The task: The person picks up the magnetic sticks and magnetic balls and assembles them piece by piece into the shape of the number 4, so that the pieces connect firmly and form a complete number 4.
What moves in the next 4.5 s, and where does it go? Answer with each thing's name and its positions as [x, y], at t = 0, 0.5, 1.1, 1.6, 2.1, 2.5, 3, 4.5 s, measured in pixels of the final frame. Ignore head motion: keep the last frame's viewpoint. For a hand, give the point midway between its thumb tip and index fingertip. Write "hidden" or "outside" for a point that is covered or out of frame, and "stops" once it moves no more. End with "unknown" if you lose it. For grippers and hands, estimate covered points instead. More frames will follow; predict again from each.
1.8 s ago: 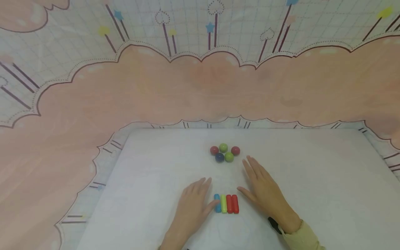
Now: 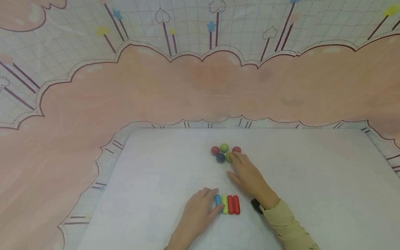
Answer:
light blue magnetic stick: [218, 203] [218, 203] [218, 203] [219, 203] [218, 203] [217, 203] [215, 203] [216, 191]
green magnetic ball: [229, 158] [229, 158] [229, 158] [229, 158] [229, 159] [229, 160] [230, 160] [236, 163]
left hand: [217, 199] [217, 202] [217, 202] [217, 202] [216, 202] [216, 203] [213, 202] [214, 190]

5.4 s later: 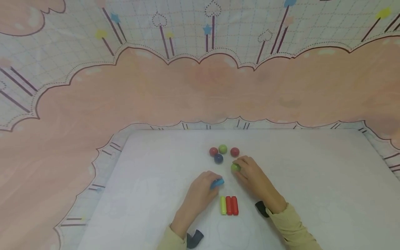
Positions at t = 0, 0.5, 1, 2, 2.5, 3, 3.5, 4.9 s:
light blue magnetic stick: [217, 183] [218, 180] [220, 178] [222, 178] [223, 179] stops
green magnetic ball: [235, 168] [236, 168] [235, 171] [233, 173] [235, 175] [236, 178] stops
left hand: [215, 183] [217, 179] [219, 178] [221, 178] [222, 178] [223, 180] [222, 181] [216, 166]
right hand: [229, 169] [230, 170] [229, 172] [227, 175] [229, 176] [230, 178] stops

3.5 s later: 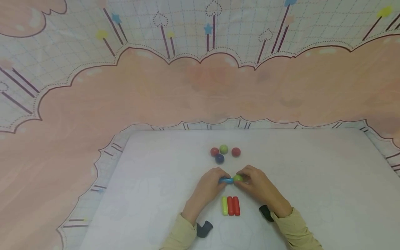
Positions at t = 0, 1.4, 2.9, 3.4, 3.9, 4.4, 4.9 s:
dark blue magnetic ball: [219, 159] [219, 159] [221, 160] [220, 162] [217, 164] [215, 169] [212, 174]
left hand: [223, 181] [217, 166] [218, 160] [217, 161] [215, 163] [212, 168] [209, 173]

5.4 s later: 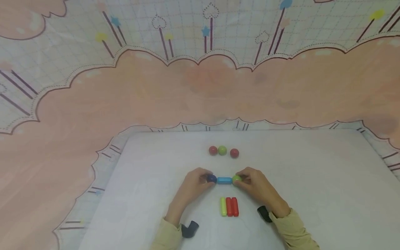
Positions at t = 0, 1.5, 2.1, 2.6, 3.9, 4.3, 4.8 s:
right hand: [231, 180] [230, 180] [221, 188] [218, 199] [218, 206] stops

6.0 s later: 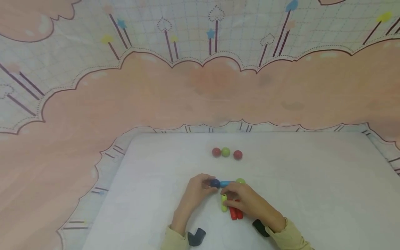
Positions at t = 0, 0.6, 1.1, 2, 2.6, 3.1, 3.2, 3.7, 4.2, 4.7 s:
yellow-green magnetic stick: [224, 203] [222, 199] [220, 192] [218, 178] [217, 175] [216, 173] stops
right hand: [218, 200] [217, 196] [215, 187] [213, 175] [212, 172] stops

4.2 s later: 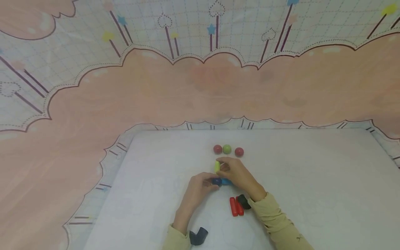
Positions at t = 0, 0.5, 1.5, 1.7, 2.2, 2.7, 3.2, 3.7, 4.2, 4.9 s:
red magnetic stick: [234, 206] [234, 206] [234, 206] [234, 206] [234, 206] [234, 206] [234, 206] [233, 206] [232, 205] [233, 196]
right hand: [212, 167] [213, 167] [220, 177] [222, 183] [225, 194] [228, 200] [228, 206] [228, 208] [227, 206] [227, 196]

